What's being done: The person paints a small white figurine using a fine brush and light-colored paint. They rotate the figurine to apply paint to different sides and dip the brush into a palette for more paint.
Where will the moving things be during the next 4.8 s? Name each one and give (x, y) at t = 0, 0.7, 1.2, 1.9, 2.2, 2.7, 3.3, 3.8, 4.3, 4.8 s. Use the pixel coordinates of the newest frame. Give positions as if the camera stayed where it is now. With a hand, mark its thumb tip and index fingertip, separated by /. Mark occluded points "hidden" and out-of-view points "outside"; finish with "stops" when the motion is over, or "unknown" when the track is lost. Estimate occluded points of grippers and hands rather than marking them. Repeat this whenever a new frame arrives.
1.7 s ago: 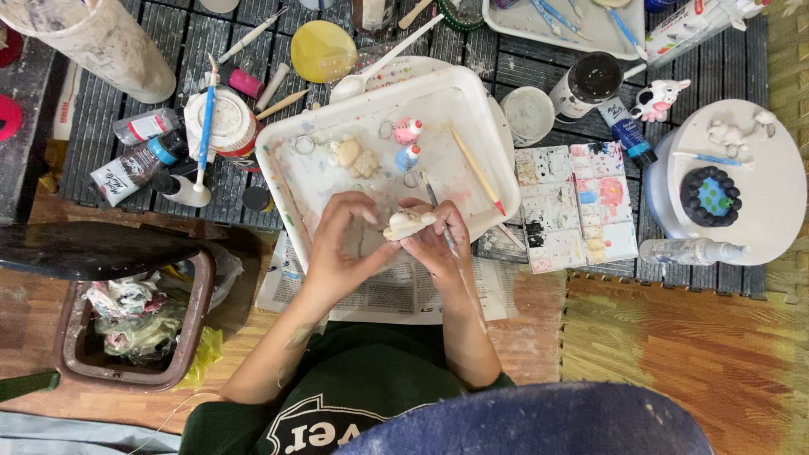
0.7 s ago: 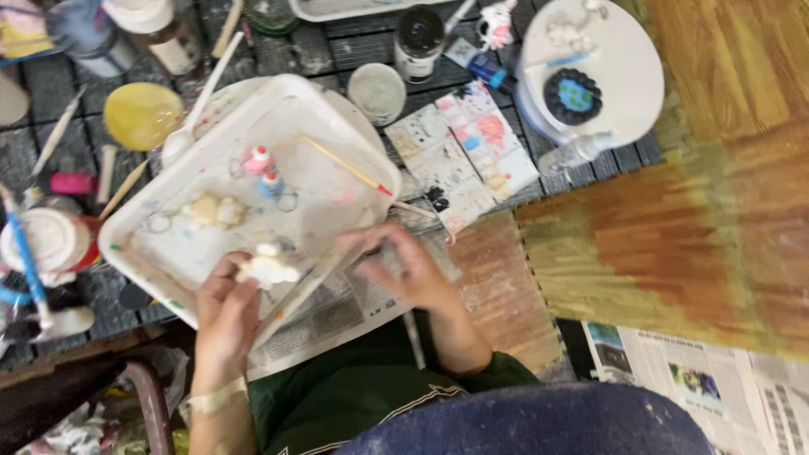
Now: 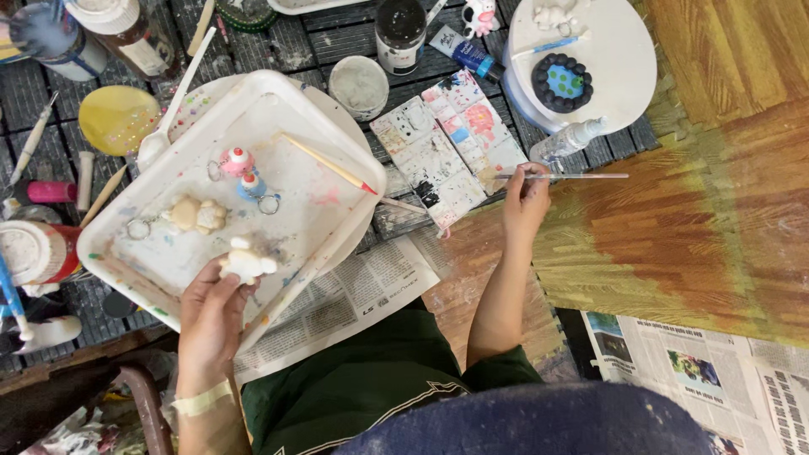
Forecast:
small cream and white bear figurine: (248, 263) (261, 256) (260, 256) (270, 264) stops
long thin paintbrush: (561, 176) (380, 261) (352, 277) (366, 288) (361, 286) (363, 257) (359, 279) (353, 303) (381, 255) (369, 242)
left hand: (234, 275)/(241, 254) (255, 280)/(246, 260) (258, 277)/(249, 272) stops
right hand: (517, 170)/(521, 170) (321, 259)/(328, 245) (295, 266)/(299, 258) (297, 274)/(293, 268) (296, 281)/(295, 277) (294, 256)/(296, 253) (284, 275)/(288, 273) (280, 281)/(286, 276) (318, 252)/(310, 251) (305, 258)/(305, 261)

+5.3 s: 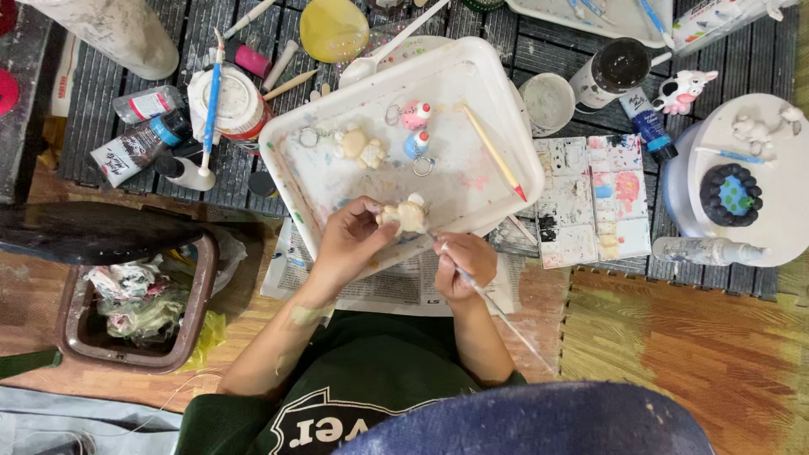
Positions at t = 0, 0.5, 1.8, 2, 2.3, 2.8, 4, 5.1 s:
small cream and white bear figurine: (406, 215) (405, 215) (403, 220) (394, 220) (393, 221) (392, 219) (384, 204) (384, 200)
long thin paintbrush: (490, 301) (498, 294) (523, 266) (517, 251) (479, 220) (491, 221) (461, 273) (476, 262)
left hand: (394, 226)/(388, 218) (393, 228)/(389, 220) (390, 229)/(388, 220) (381, 225)/(389, 209) (380, 227)/(392, 209) (377, 225)/(391, 206) (369, 217)/(383, 208) (371, 212)/(386, 209)
right hand: (445, 252)/(445, 248) (447, 261)/(440, 258) (472, 241)/(466, 234) (478, 235)/(466, 237) (474, 215)/(463, 215) (472, 217)/(464, 210) (424, 245)/(438, 240) (435, 238)/(446, 232)

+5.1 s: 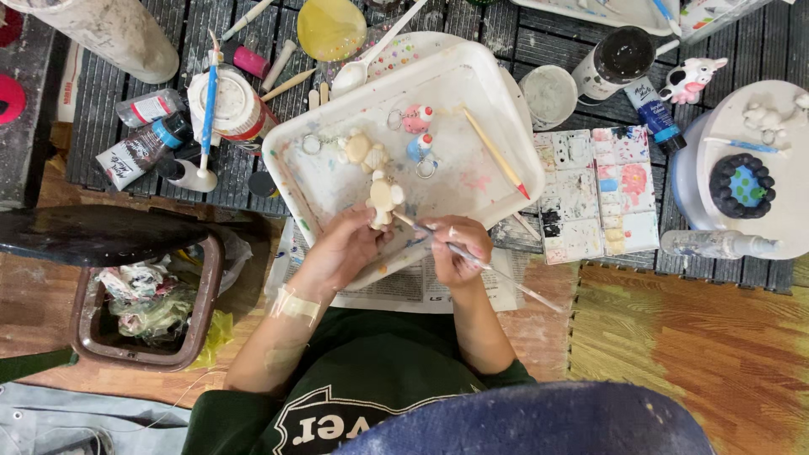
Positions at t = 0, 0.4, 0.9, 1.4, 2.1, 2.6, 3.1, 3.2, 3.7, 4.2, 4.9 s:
small cream and white bear figurine: (382, 198) (384, 200) (385, 201) (387, 200) (385, 202) (396, 221) (396, 221) (396, 221) (396, 223) (400, 227) (406, 228)
long thin paintbrush: (475, 260) (475, 261) (469, 268) (477, 266) (470, 277) (477, 294) (489, 280) (488, 281) (500, 275) (506, 258) (502, 281)
left hand: (369, 211)/(385, 207) (370, 211)/(385, 209) (374, 214)/(386, 208) (378, 216)/(386, 208) (385, 221)/(377, 211) (399, 236)/(380, 219) (397, 238)/(378, 221) (397, 238)/(377, 222) (395, 238)/(374, 232) (396, 241)/(380, 239) (401, 250)/(386, 239)
right hand: (434, 236)/(444, 230) (433, 237)/(445, 233) (429, 230)/(439, 228) (437, 231)/(446, 226) (425, 239)/(440, 232) (427, 253)/(439, 250) (433, 247)/(448, 240) (432, 242)/(446, 238) (446, 240)/(456, 233) (456, 236)/(464, 228) (454, 253)/(463, 244)

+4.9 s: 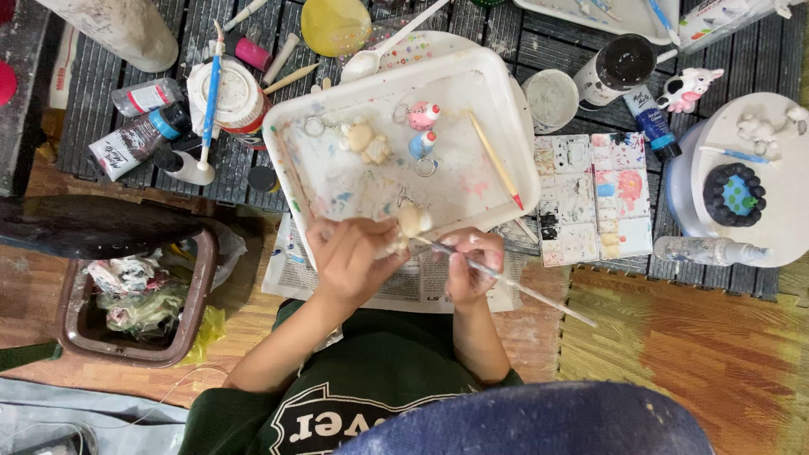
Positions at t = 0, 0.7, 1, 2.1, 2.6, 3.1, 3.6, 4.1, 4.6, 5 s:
small cream and white bear figurine: (410, 224) (409, 231) (411, 237) (402, 225) (403, 207) (410, 203) (418, 205) (419, 212) stops
long thin paintbrush: (502, 279) (469, 257) (467, 256) (462, 256) (623, 256) (699, 268) (661, 263) (537, 237) (524, 219) (525, 225)
left hand: (403, 246)/(389, 234) (384, 246)/(387, 247) (388, 253)/(383, 254) (388, 232)/(391, 219) (383, 212)/(385, 208) (391, 212)/(396, 204) (403, 221)/(402, 212) (408, 228)/(402, 219) stops
right hand: (454, 250)/(464, 241) (434, 247)/(447, 232) (418, 261)/(441, 230) (408, 253)/(446, 227) (593, 239)/(589, 214) (649, 248)/(653, 250) (608, 232)/(601, 241) (456, 227)/(466, 224) (437, 211)/(449, 213) (435, 206)/(452, 204)

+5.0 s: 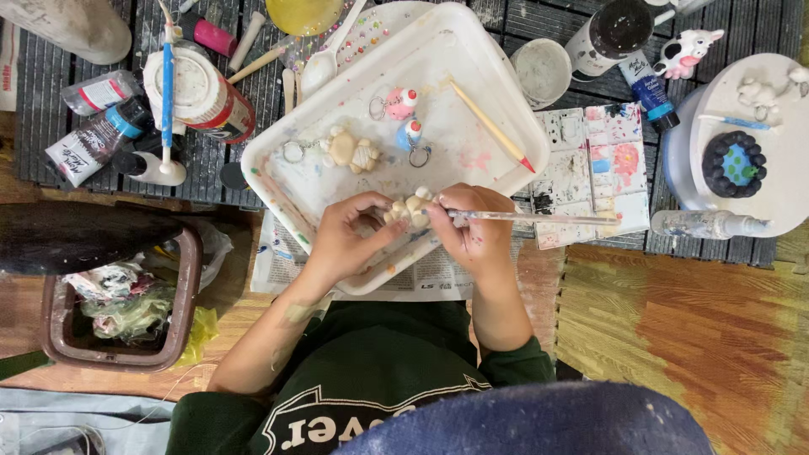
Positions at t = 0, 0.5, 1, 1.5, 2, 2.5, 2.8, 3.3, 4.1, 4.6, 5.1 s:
long thin paintbrush: (521, 217) (521, 254) (523, 245) (534, 227) (525, 233) (525, 257) (523, 255) (515, 251) (514, 248) (517, 255) (534, 238)
right hand: (425, 200)/(443, 199) (433, 211)/(443, 208) (438, 209)/(446, 204) (450, 213)/(450, 212) (447, 215)/(447, 215) (434, 216)/(437, 214) (431, 214)/(434, 213) (429, 217)/(429, 217) (430, 217)/(432, 219) (435, 218)/(434, 215) (449, 216)/(444, 213)

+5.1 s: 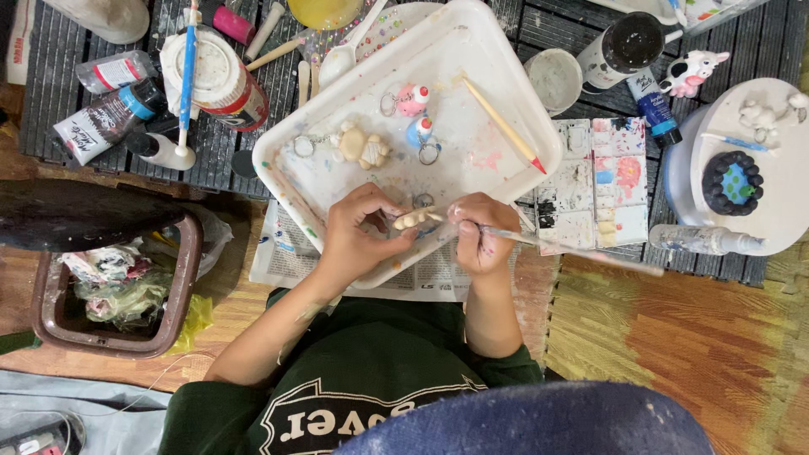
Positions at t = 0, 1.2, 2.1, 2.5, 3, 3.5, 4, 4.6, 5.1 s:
small cream and white bear figurine: (412, 219) (408, 211) (393, 195) (397, 196) (401, 190) (396, 183) (391, 182) stops
long thin paintbrush: (544, 243) (526, 252) (479, 234) (440, 246) (470, 254) (495, 249) (490, 249) (487, 248) (480, 246)
left hand: (413, 233)/(402, 216) (403, 217)/(399, 200) (378, 194)/(385, 188) (380, 197)/(388, 191) (389, 205)/(396, 200) (384, 201)/(391, 196) (378, 198)/(389, 195) stops
right hand: (461, 217)/(455, 214) (452, 212)/(456, 207) (463, 215)/(465, 206) (397, 223)/(436, 215) (447, 212)/(461, 200) (457, 223)/(465, 213) (446, 223)/(456, 212) (447, 228)/(457, 217) (447, 222)/(450, 211)

